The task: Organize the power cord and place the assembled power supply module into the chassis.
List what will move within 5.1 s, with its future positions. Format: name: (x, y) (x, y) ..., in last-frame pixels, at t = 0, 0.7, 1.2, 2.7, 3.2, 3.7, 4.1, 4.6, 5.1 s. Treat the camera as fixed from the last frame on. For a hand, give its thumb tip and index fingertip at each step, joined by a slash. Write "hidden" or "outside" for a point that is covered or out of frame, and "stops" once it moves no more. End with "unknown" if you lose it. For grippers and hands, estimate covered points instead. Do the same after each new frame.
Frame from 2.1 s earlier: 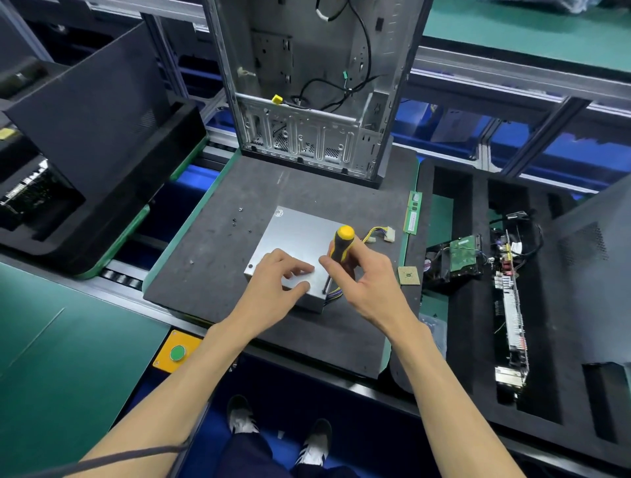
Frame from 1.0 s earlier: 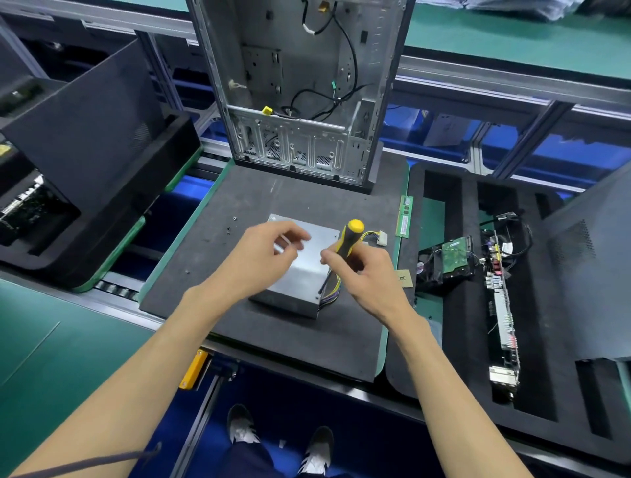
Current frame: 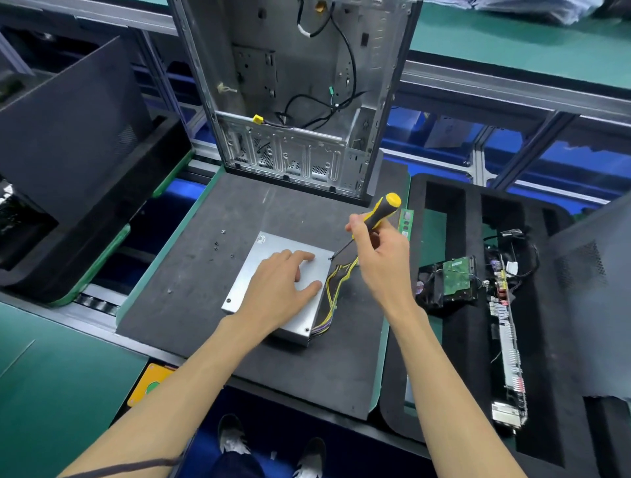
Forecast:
yellow and black screwdriver: (372, 220) (359, 218) (355, 218) (337, 211) (348, 224) (341, 214) (336, 210) (341, 213) (342, 214)
left hand: (319, 278)/(313, 254) (320, 276)/(319, 250) (321, 278)/(321, 251) (344, 206)/(341, 199) (347, 221)/(359, 213) (346, 215)/(340, 207) (341, 206)/(340, 203) (347, 218)/(350, 196) (338, 210)/(351, 213)
right hand: (357, 215)/(349, 229) (344, 214)/(339, 230) (338, 217)/(338, 232) (325, 227)/(323, 238) (331, 236)/(336, 254) (324, 230)/(320, 234) (321, 228)/(319, 234) (332, 233)/(329, 239) (326, 227)/(336, 243)

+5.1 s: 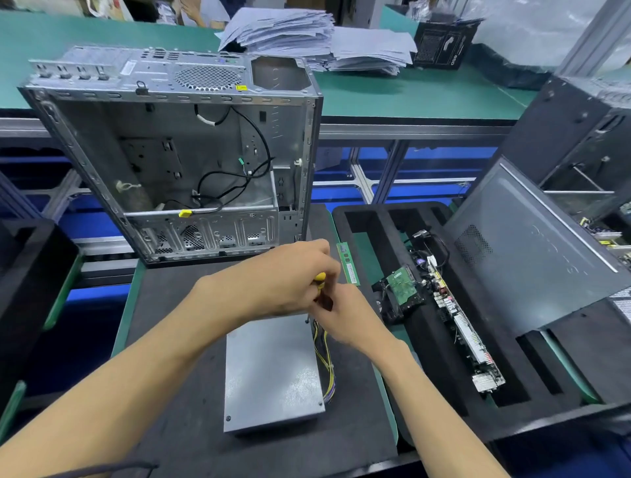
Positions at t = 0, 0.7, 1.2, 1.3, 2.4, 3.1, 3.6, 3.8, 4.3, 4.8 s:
yellow and black screwdriver: (318, 285) (312, 278) (317, 282) (317, 285) (245, 290) (240, 293) (296, 284) (358, 281) (467, 322) (473, 351)
left hand: (317, 285)/(329, 283) (328, 277)/(312, 263) (326, 279)/(311, 269) (320, 282)/(318, 276) (162, 363)/(166, 355) (165, 351)/(168, 344) (239, 305)/(245, 303) (281, 298)/(288, 296) (372, 323)/(382, 322) (393, 347)/(401, 343)
right hand: (307, 301)/(319, 310) (299, 298)/(300, 308) (304, 297)/(308, 311) (303, 298)/(320, 308) (224, 283)/(234, 301) (222, 286)/(222, 303) (281, 269)/(287, 296) (340, 268)/(349, 298) (449, 308)/(453, 335) (457, 334)/(454, 349)

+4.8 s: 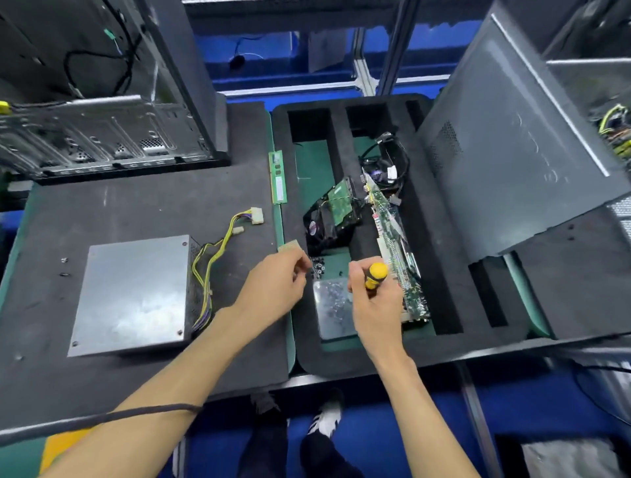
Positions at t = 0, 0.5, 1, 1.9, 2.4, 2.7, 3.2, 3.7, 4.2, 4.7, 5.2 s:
yellow and black screwdriver: (373, 281) (350, 289) (361, 271) (372, 271) (371, 268) (367, 259) (362, 239) (363, 238) (363, 239) (358, 246) (367, 263)
hard drive with green circuit board: (341, 202) (341, 202) (341, 202) (341, 202) (346, 201) (335, 172) (338, 180) stops
black cooling fan: (319, 225) (319, 225) (319, 225) (326, 209) (325, 217) (325, 221) (325, 194) (317, 182) (320, 189) (315, 194) (315, 194)
clear plastic screw box: (335, 309) (328, 322) (332, 320) (338, 317) stops
left hand: (300, 273)/(309, 269) (321, 294)/(325, 287) (333, 313)/(340, 278) (332, 227)/(331, 223) (353, 235)/(340, 172) (348, 203)/(329, 149) (344, 227)/(322, 176) (317, 208)/(311, 161) (320, 205)/(319, 194) (322, 257)/(324, 259) (316, 220)/(331, 233)
right hand: (356, 261)/(353, 278) (335, 277)/(334, 279) (347, 262)/(346, 264) (358, 256)/(354, 264) (358, 252)/(354, 266) (357, 242)/(353, 256) (348, 232)/(346, 231) (348, 231)/(346, 231) (349, 229)/(346, 232) (349, 235)/(350, 242) (354, 247)/(357, 259)

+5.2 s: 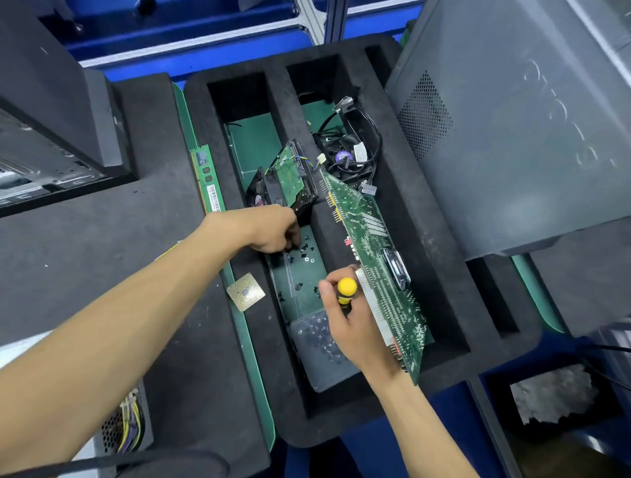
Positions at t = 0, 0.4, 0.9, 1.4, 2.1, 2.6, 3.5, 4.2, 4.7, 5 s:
yellow and black screwdriver: (346, 295) (346, 288) (344, 284) (317, 273) (303, 361) outside outside outside outside outside
silver power supply with cables: (44, 404) (44, 404) (44, 404) (44, 404) (44, 404) (44, 404) outside outside outside hidden
left hand: (272, 233)/(295, 243) (287, 252)/(284, 238) (306, 256)/(295, 244) (260, 243)/(262, 264) (126, 443)/(133, 435) outside outside/(57, 455) outside/(50, 451) outside/(66, 446) outside
right hand: (326, 277)/(332, 291) (324, 278)/(326, 292) (322, 276)/(322, 288) (286, 264)/(282, 279) (296, 300)/(313, 369) (82, 439)/outside outside outside outside outside

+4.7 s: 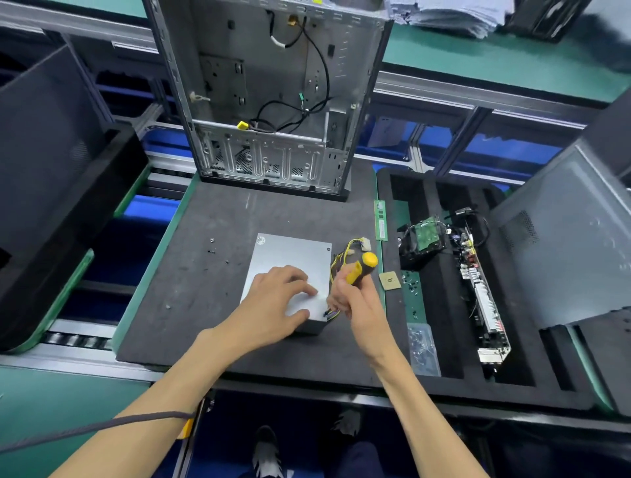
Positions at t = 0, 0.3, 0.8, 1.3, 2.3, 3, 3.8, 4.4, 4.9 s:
yellow and black screwdriver: (356, 275) (355, 278) (341, 267) (341, 271) (350, 275) (351, 276) (354, 281) (350, 277) (342, 281)
silver power supply with cables: (288, 278) (300, 308) stops
left hand: (305, 310)/(315, 293) (339, 252)/(348, 235) (368, 266)/(324, 250) (352, 279)/(348, 257) (362, 283)/(349, 260) (354, 270)/(343, 264) (344, 286)/(360, 283) (352, 277)/(356, 276) (351, 289)/(349, 278)
right hand: (336, 280)/(339, 286) (326, 277)/(342, 293) (310, 281)/(312, 285) (323, 285)/(320, 287) (330, 288)/(326, 290) (326, 290)/(315, 297) (331, 293)/(316, 301) (329, 290)/(314, 306) (322, 289)/(308, 304)

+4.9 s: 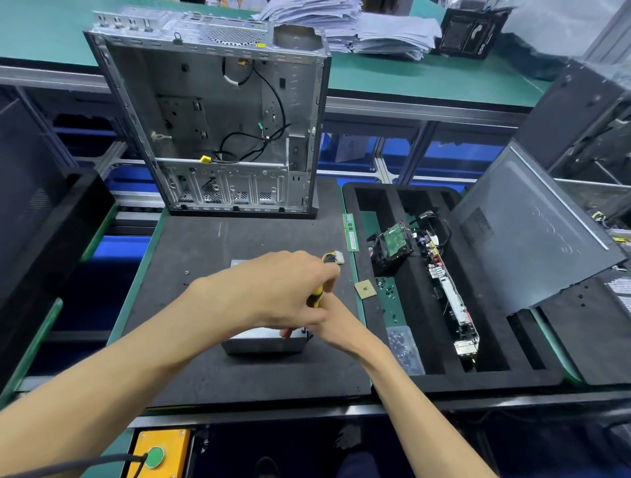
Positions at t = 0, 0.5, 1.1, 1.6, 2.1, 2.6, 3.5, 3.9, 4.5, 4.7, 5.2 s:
yellow and black screwdriver: (314, 297) (314, 293) (313, 284) (314, 290) (309, 286) (319, 293) (368, 316) (368, 327) (364, 307) stops
silver power supply with cables: (266, 331) (266, 331) (266, 331) (266, 331) (266, 331) (266, 331) (266, 331) (266, 331) (268, 286) (267, 286) (271, 265)
left hand: (321, 303)/(319, 293) (313, 289)/(315, 284) (314, 278)/(303, 274) (326, 280)/(299, 275) (316, 280)/(286, 277) (317, 292)/(314, 284) (319, 293)/(324, 298) (295, 285)/(302, 284) (257, 322)/(234, 324) (259, 320)/(236, 321) (236, 270)/(207, 263)
right hand: (297, 307)/(286, 323) (293, 306)/(285, 329) (286, 304)/(283, 328) (288, 306)/(286, 331) (280, 300)/(269, 310) (296, 307)/(284, 322) (363, 321)/(377, 331) (368, 303)/(377, 309) (283, 262)/(292, 275) (281, 262)/(286, 272) (286, 249)/(292, 262)

